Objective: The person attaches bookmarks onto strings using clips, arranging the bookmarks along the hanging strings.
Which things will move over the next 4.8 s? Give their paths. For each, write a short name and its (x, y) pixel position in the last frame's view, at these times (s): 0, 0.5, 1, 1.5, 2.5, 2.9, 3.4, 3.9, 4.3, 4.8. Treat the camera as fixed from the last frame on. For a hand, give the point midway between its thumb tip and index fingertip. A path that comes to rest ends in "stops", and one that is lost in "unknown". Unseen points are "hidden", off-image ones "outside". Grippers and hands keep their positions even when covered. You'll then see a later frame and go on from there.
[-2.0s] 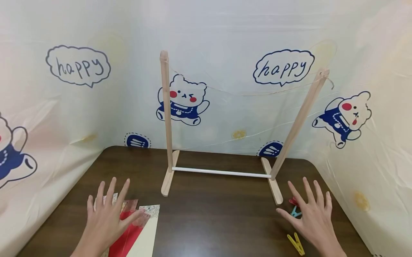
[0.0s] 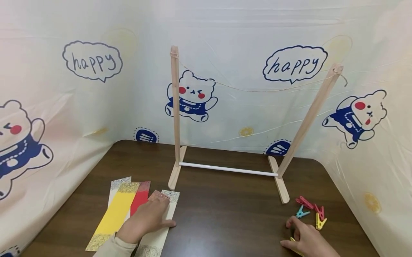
cream bookmark with patterned ends: (158, 230) (158, 228) (155, 228) (153, 228) (166, 217) (172, 213) (172, 205) (172, 198) (175, 190) (175, 179)
yellow plastic clip: (294, 243) (296, 250) (296, 249) (298, 249) (296, 241) (296, 224) (291, 200) (284, 193) (279, 183) (278, 166)
left hand: (164, 216) (157, 206) unknown
right hand: (278, 236) (278, 234) (278, 235) (278, 235) (281, 233) (285, 223) (282, 199) (276, 193) (272, 184) (273, 168)

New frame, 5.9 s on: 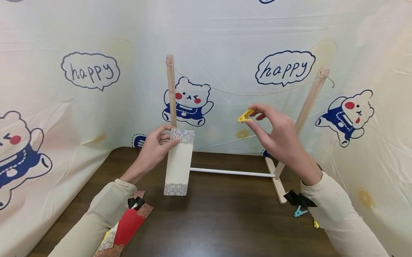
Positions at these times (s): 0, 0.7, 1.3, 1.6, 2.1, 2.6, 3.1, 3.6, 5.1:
cream bookmark with patterned ends: (180, 163) (181, 141) (185, 123) (185, 117) (182, 115) (180, 110) (178, 104) (177, 104) (174, 109)
yellow plastic clip: (246, 116) (227, 95) (210, 82) (202, 75) (195, 69) (188, 69) (185, 66) (184, 67) (183, 73)
left hand: (171, 135) (173, 117) (177, 98) (177, 91) (175, 87) (173, 82) (169, 76) (169, 75) (162, 91)
right hand: (242, 116) (223, 94) (205, 78) (198, 67) (191, 60) (184, 61) (183, 55) (182, 57) (199, 76)

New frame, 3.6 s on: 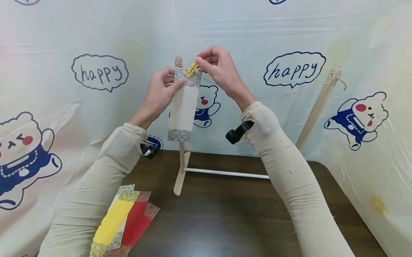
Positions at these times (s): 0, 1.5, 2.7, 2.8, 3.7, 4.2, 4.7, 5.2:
yellow bookmark with patterned ends: (114, 223) (114, 223) (114, 223) (114, 223) (114, 223) (114, 223) (141, 208) (144, 209)
left hand: (177, 77) (170, 93) (159, 136) (160, 140) (153, 181) (140, 192) (127, 202) (130, 207)
right hand: (191, 58) (208, 78) (257, 149) (261, 154) (292, 188) (308, 199) (318, 202) (319, 210)

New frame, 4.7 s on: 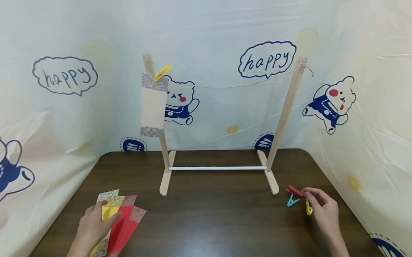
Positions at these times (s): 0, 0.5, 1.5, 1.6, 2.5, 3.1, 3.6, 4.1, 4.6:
yellow bookmark with patterned ends: (108, 216) (112, 216) (101, 228) (101, 227) (105, 220) (122, 209) (132, 203) (139, 193) (146, 182)
yellow plastic clip: (309, 208) (309, 209) (312, 208) (310, 203) (313, 199) (318, 204) (320, 190) (303, 176) (293, 170)
left hand: (108, 209) (112, 214) (92, 219) (90, 217) (91, 205) (112, 197) (123, 193) (131, 185) (136, 176)
right hand: (300, 190) (302, 197) (306, 202) (306, 201) (307, 198) (313, 194) (315, 183) (300, 170) (289, 167)

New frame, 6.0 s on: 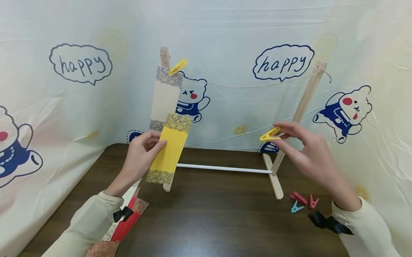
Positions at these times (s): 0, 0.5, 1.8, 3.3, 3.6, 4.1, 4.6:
yellow bookmark with patterned ends: (169, 148) (181, 134) (190, 123) (195, 121) stops
yellow plastic clip: (270, 135) (250, 113) (203, 78) (198, 89) stops
left hand: (159, 140) (170, 126) (177, 115) (166, 128) (162, 138) (156, 152) (148, 166)
right hand: (267, 135) (247, 110) (197, 70) (227, 94) (237, 110) (249, 128) (259, 153)

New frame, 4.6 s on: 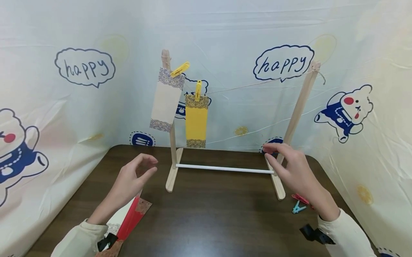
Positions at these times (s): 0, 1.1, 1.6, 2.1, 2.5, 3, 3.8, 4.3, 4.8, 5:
cream bookmark with patterned ends: (120, 214) (120, 214) (120, 214) (123, 209) (125, 209) (124, 212) (130, 201) (131, 199) (144, 194) (145, 193)
red plastic clip: hidden (312, 204) (312, 204) (312, 204) (312, 205) (309, 205) (309, 207) (311, 210) (317, 211) (316, 209)
left hand: (151, 166) (136, 191) (121, 193) (113, 202) (110, 207) (111, 207) (122, 196) (122, 194) (129, 195) (133, 195)
right hand: (259, 153) (288, 192) (297, 197) (300, 203) (298, 208) (298, 206) (303, 208) (304, 210) (308, 210) (308, 205)

